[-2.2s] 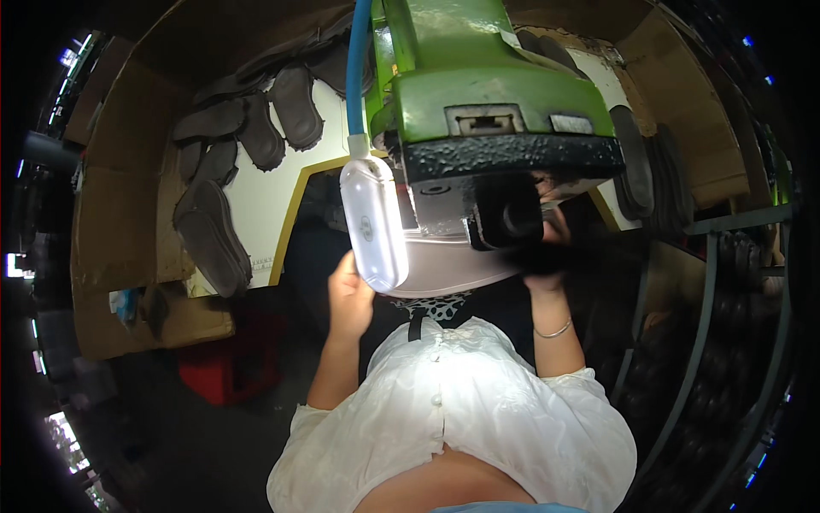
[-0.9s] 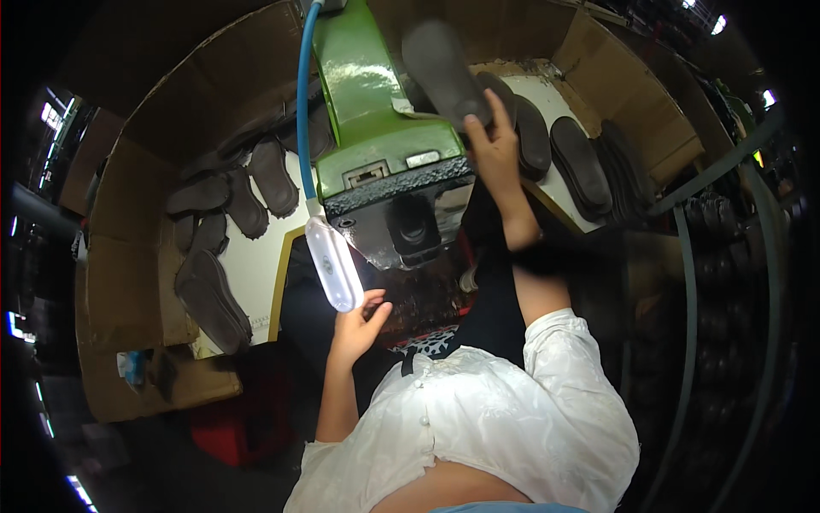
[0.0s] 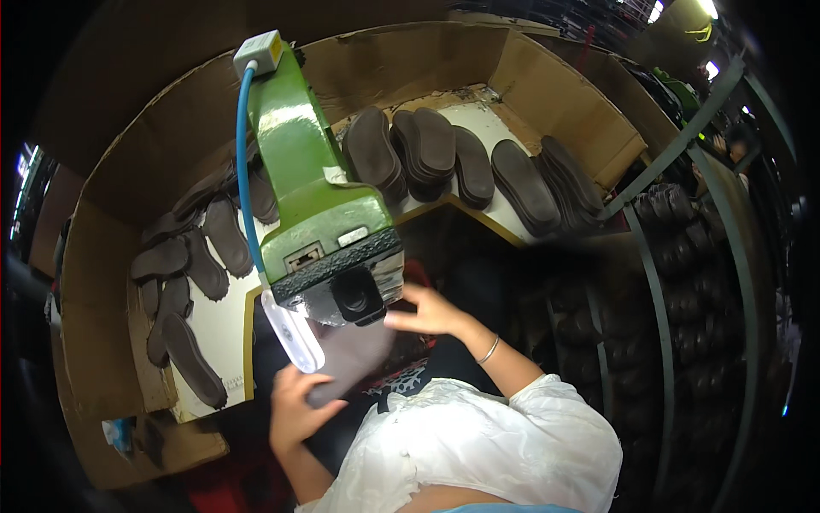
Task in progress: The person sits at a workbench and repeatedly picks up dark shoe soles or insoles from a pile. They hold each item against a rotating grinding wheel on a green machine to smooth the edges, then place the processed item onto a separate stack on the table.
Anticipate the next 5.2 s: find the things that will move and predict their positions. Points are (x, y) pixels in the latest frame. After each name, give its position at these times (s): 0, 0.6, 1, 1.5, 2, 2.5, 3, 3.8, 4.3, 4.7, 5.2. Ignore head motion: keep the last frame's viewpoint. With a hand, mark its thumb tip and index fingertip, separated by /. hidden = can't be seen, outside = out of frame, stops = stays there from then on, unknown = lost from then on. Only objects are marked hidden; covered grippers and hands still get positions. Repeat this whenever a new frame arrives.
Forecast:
dark brown shoe sole: (350, 358) (389, 351) (419, 326) (339, 354) (376, 357) (404, 338) (344, 358) (482, 202) (475, 237) stops
dark brown shoe sole: (193, 360) (193, 360) (193, 360) (193, 360) (193, 360) (193, 360) (193, 360) (193, 360) (187, 362) (245, 362) (402, 345)
left hand: (340, 405)/(328, 381) (397, 324)/(394, 318) (381, 339)/(370, 323) (298, 365)/(297, 356) (393, 335)/(385, 320) (377, 345)/(369, 329) (317, 386)/(315, 366) (396, 370)/(389, 357) (220, 377)/(201, 386) (270, 382)/(227, 368) (409, 335)/(409, 324)
right hand: (391, 319)/(386, 290) (409, 388)/(400, 366) (493, 286)/(484, 267) (402, 321)/(395, 298) (377, 324)/(375, 305) (473, 327)/(463, 314) (383, 327)/(378, 306) (538, 198)/(540, 178) (483, 213)/(493, 202) (417, 313)/(412, 297) (403, 390)/(396, 384)

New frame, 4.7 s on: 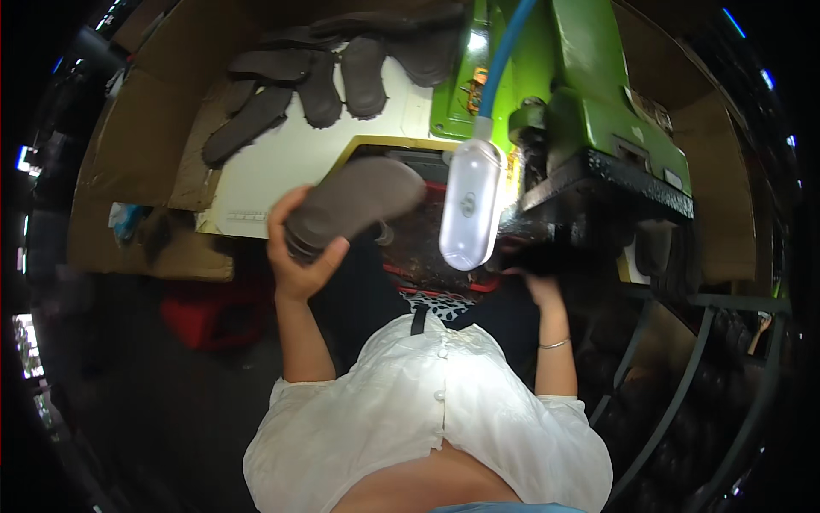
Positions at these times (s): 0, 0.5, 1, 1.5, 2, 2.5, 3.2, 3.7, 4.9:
dark brown shoe sole: (355, 204) (498, 283) (515, 281) (469, 263) (497, 286) (533, 270) (457, 272) (528, 290) hidden
dark brown shoe sole: (364, 77) (364, 77) (364, 77) (364, 77) (364, 77) (364, 77) (364, 77) (364, 77) (364, 136)
left hand: (342, 238)/(302, 198) (510, 278)/(513, 267) (467, 259)/(475, 249) (387, 264)/(396, 247) (493, 256)/(492, 248) (463, 254)/(467, 245) (402, 295)/(402, 285) (473, 310)/(468, 291) (366, 164)/(333, 145)
right hand: (510, 258)/(513, 241) (447, 319)/(440, 308) (547, 324)/(544, 297) (530, 274)/(540, 237) (482, 255)/(489, 222) (606, 261)/(604, 244) (481, 257)/(486, 233) (534, 242)/(542, 229) (536, 253)/(539, 242)

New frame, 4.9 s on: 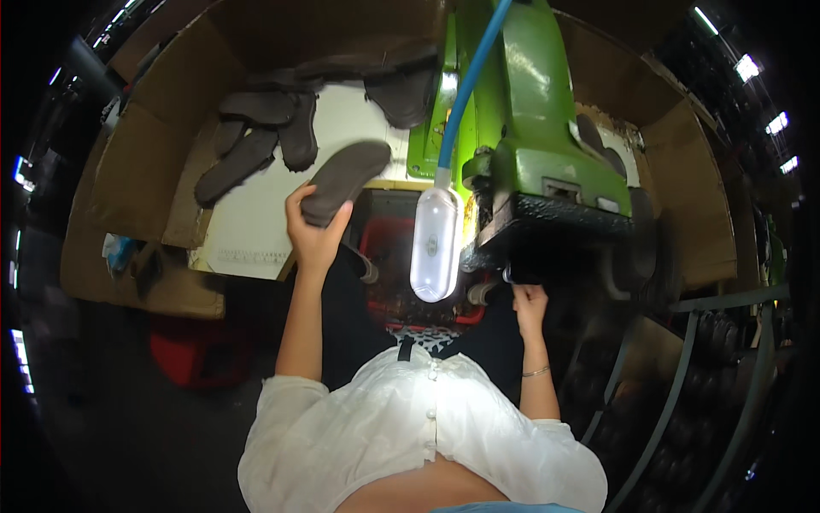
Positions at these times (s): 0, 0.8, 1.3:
dark brown shoe sole: (345, 181) (484, 310) (494, 309)
left hand: (348, 207)/(317, 189) (494, 308)/(489, 290) (449, 296)/(453, 282)
right hand: (515, 282)/(518, 271) (425, 348)/(423, 336) (542, 339)/(536, 320)

